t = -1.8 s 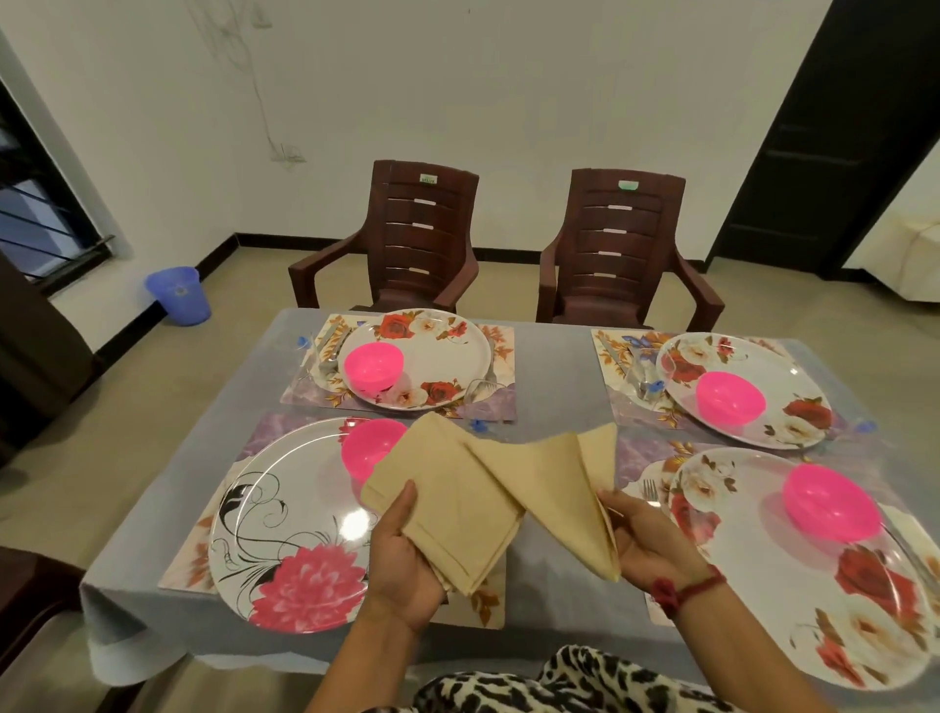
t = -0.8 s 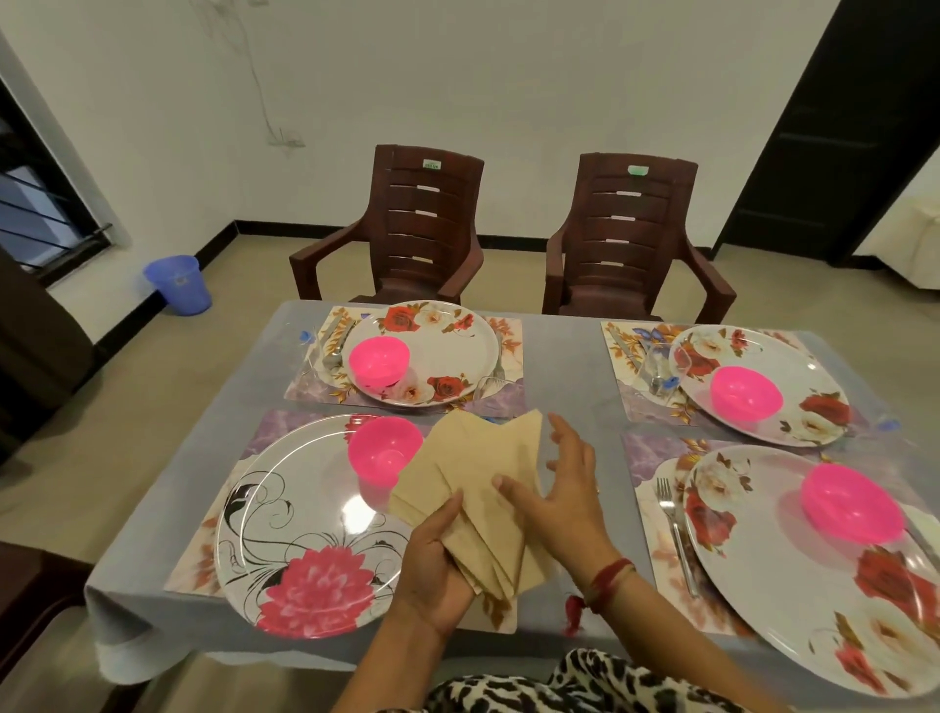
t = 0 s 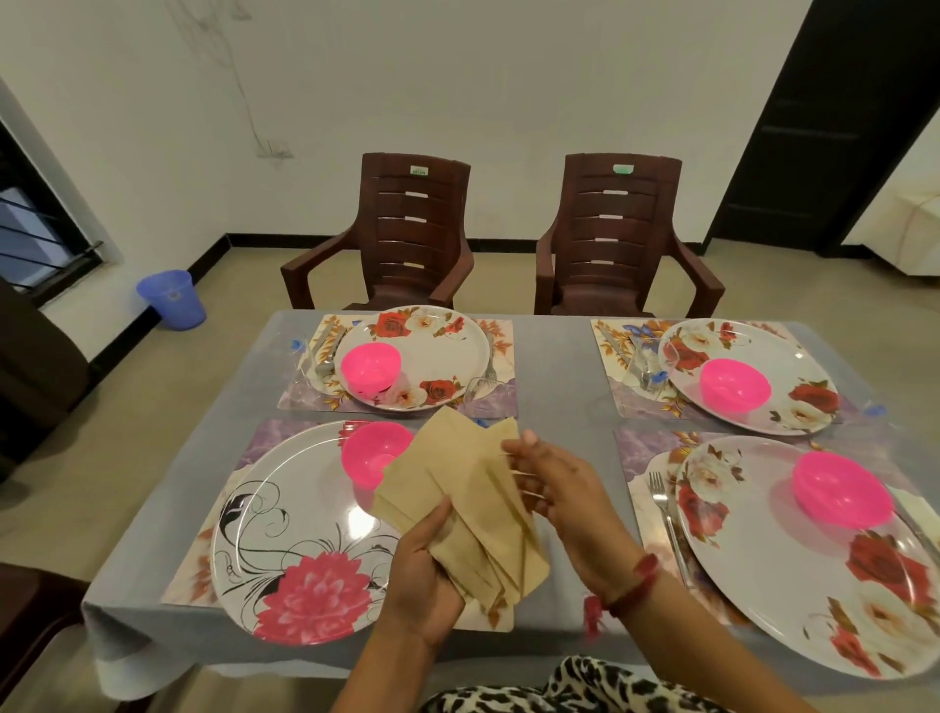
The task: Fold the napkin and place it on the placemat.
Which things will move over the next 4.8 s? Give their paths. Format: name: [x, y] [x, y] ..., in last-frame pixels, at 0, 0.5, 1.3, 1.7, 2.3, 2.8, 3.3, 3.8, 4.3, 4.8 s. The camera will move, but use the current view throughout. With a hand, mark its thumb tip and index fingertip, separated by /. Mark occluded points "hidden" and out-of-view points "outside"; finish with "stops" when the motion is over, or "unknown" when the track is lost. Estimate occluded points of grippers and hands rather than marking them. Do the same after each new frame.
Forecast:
beige cloth napkin: [492, 492] [481, 479] [471, 481] [475, 477] [568, 462] [572, 455] [564, 438] [539, 497] [541, 491] [546, 503]
beige cloth napkin: [426, 485] [417, 489] [418, 485] [401, 493] [433, 494] [417, 500] [400, 502] [387, 513] [398, 513] [443, 498]
left hand: [452, 500]/[471, 481] [460, 501]/[472, 481] [458, 492]/[481, 477] [430, 491]/[462, 474] [409, 486]/[445, 475] [388, 488]/[418, 480] [370, 492]/[405, 485] [357, 505]/[393, 493] [368, 504]/[400, 491] [414, 487]/[445, 477]
right hand: [524, 437]/[498, 449] [484, 499]/[494, 449] [475, 461]/[475, 466] [510, 473]/[517, 458] [574, 472]/[576, 480] [589, 457]/[584, 448] [568, 463]/[560, 449] [522, 512]/[520, 472] [523, 502]/[537, 459] [558, 473]/[554, 469]

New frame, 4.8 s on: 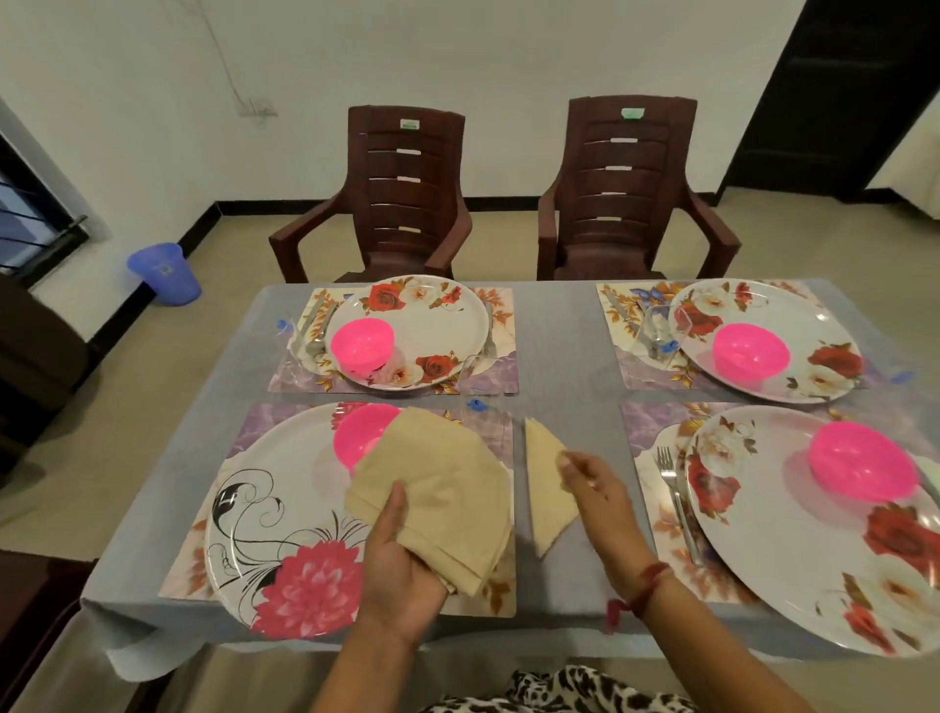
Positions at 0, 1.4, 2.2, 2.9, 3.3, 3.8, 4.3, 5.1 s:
beige cloth napkin: hidden [903, 476] [884, 475] outside outside outside stops
left hand: [404, 483]/[439, 469] outside/[889, 435] [812, 443]/[879, 431] outside [915, 465]/[922, 440] [923, 476]/[919, 451] [918, 500]/outside outside
right hand: [560, 460]/[556, 455] outside/[934, 426] outside outside outside/[936, 439] outside/[925, 437] outside/[939, 437] outside

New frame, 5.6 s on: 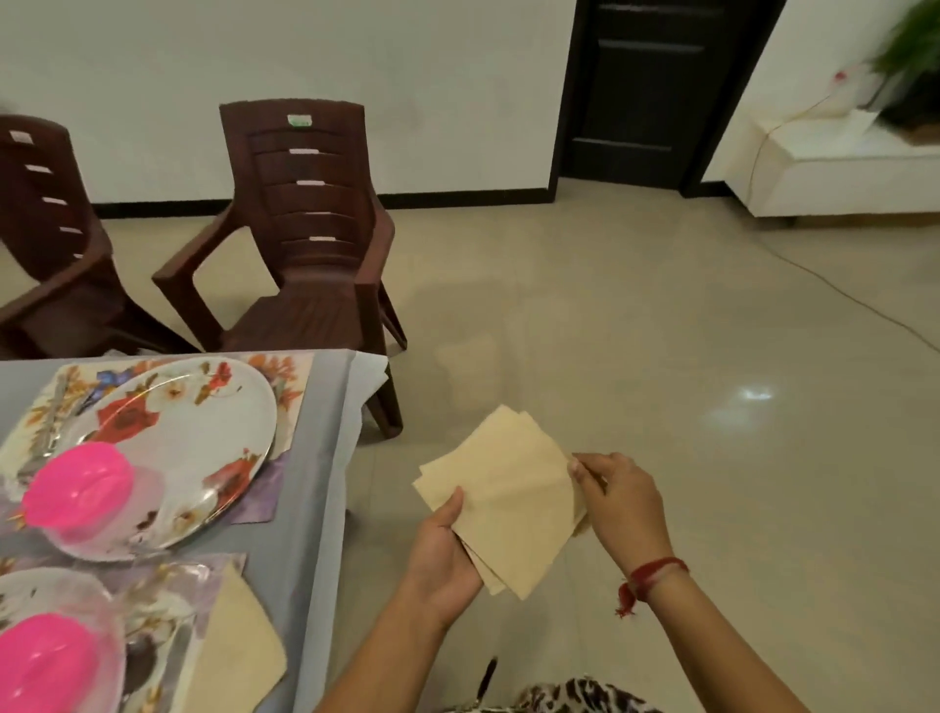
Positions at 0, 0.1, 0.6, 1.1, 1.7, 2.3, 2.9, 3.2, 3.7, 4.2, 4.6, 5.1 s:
beige cloth napkin: [507, 497] [509, 493] [517, 384] [451, 251] [382, 210] [250, 246] [106, 364] [7, 413] outside outside outside outside
beige cloth napkin: hidden hidden hidden hidden hidden [237, 232] [160, 322] [139, 426] [47, 415] [14, 397] outside outside
left hand: [470, 489]/[502, 485] [478, 475]/[508, 470] [489, 343]/[510, 344] [440, 236]/[465, 233] [354, 164]/[385, 161] [216, 234]/[223, 221] [153, 298]/[134, 351] [181, 437]/[122, 450] [71, 409]/[30, 436] [42, 389]/outside outside outside
right hand: [576, 461]/[561, 460] [577, 456]/[562, 466] [534, 348]/[537, 348] [443, 201]/[439, 214] [390, 159]/[384, 155] [235, 179]/[234, 208] [94, 297]/[86, 304] outside outside outside outside outside

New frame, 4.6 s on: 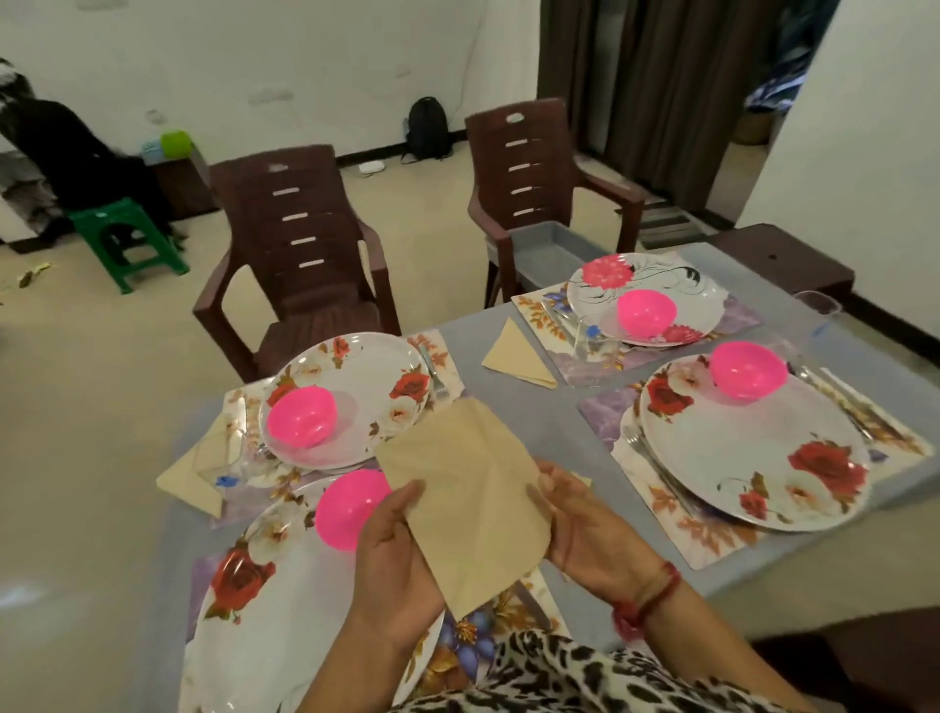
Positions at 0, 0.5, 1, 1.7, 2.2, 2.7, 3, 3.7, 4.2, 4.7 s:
beige cloth napkin: [470, 500] [612, 554] [750, 460] [790, 384] [770, 379] [901, 336] [908, 308] [841, 347] [850, 348] [862, 361]
left hand: [432, 515]/[457, 458] [559, 514]/[584, 499] [702, 412]/[726, 414] [809, 340]/[792, 349] [769, 357]/[761, 333] [823, 317]/[784, 322] [793, 286]/[756, 295] [768, 281]/[744, 286] [804, 282]/[753, 293] [729, 339]/[708, 339]
right hand: [533, 483]/[502, 464] [645, 541]/[630, 512] [788, 427]/[773, 422] [838, 333]/[826, 335] [807, 375]/[787, 366] outside/[912, 302] [932, 306]/[922, 290] [848, 341]/[817, 327] [847, 342]/[831, 318] [916, 385]/[900, 375]

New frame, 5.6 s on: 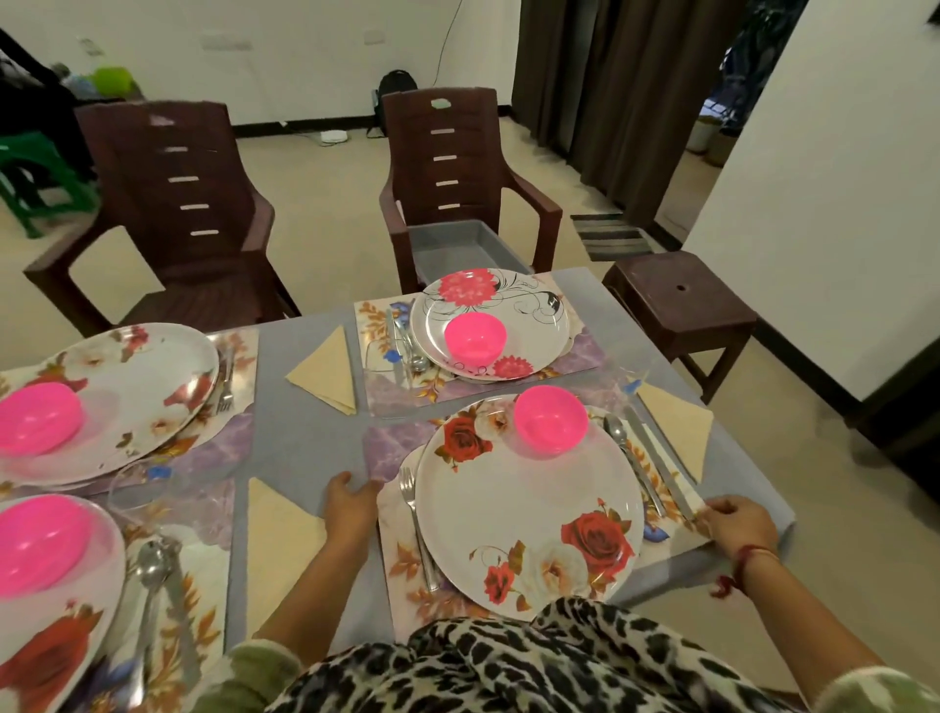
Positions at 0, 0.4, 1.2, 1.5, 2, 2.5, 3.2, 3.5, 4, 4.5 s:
steel fork: [417, 526] [417, 526] [417, 526] [417, 526] [417, 526] [417, 526] [403, 532] [391, 535] stops
steel table knife: [658, 463] [658, 463] [658, 463] [658, 463] [658, 463] [658, 463] [658, 463] [658, 463] [630, 447] [635, 449]
left hand: [378, 478]/[357, 473] [360, 490]/[359, 491] [368, 509]/[364, 484] [369, 511]/[364, 486] [370, 539]/[372, 519] [370, 543]/[365, 516] [383, 484]/[382, 487] [369, 485]/[369, 495] [364, 492]/[357, 493] [400, 518]/[377, 502]
right hand: [706, 516]/[702, 514] [688, 509]/[682, 504] [667, 435]/[674, 412] [663, 444]/[666, 422] [676, 488]/[685, 481] [677, 499]/[679, 488] [639, 489]/[641, 486] [639, 494]/[639, 493] [645, 470]/[648, 461] [656, 480]/[651, 471]

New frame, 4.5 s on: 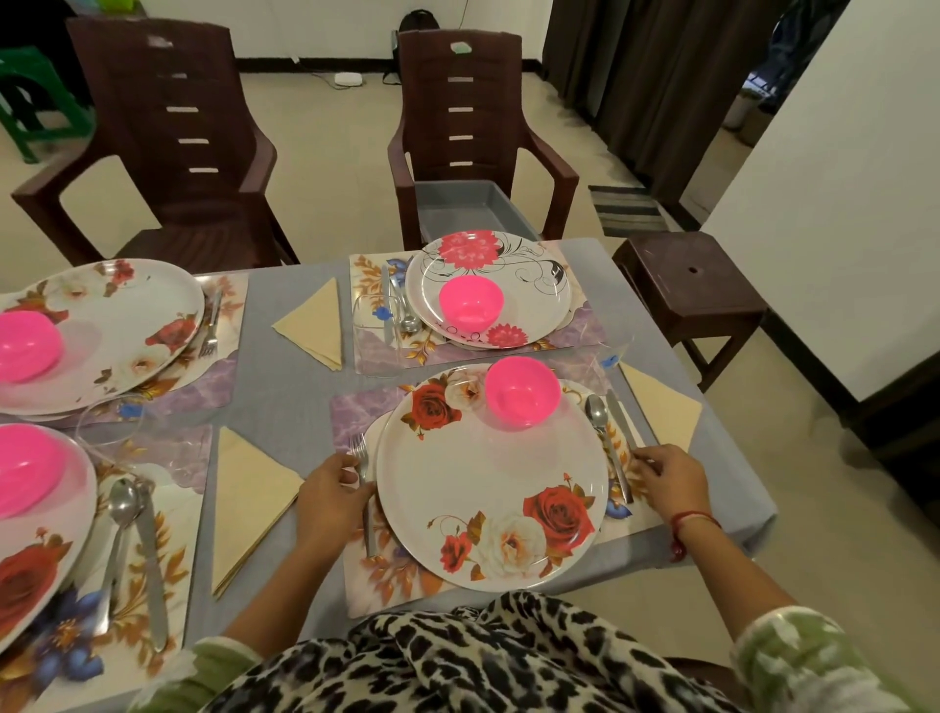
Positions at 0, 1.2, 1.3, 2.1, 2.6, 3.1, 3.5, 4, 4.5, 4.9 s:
steel table knife: [624, 429] [636, 453] [636, 453] [636, 453] [636, 453] [636, 453] [636, 453] hidden hidden hidden
left hand: [377, 477]/[356, 460] [364, 486]/[339, 462] [355, 480]/[329, 460] [342, 477]/[357, 479] [349, 475]/[352, 465] [336, 475]/[347, 453] [244, 495]/[250, 469] outside outside outside
right hand: [641, 462]/[638, 453] [595, 366]/[640, 334] [636, 399]/[657, 386] [630, 487]/[643, 467] [543, 575]/[536, 566] [531, 574]/[523, 549] [425, 529]/[424, 485] [273, 560]/[261, 528] [273, 489]/[294, 453] [281, 480]/[287, 464]

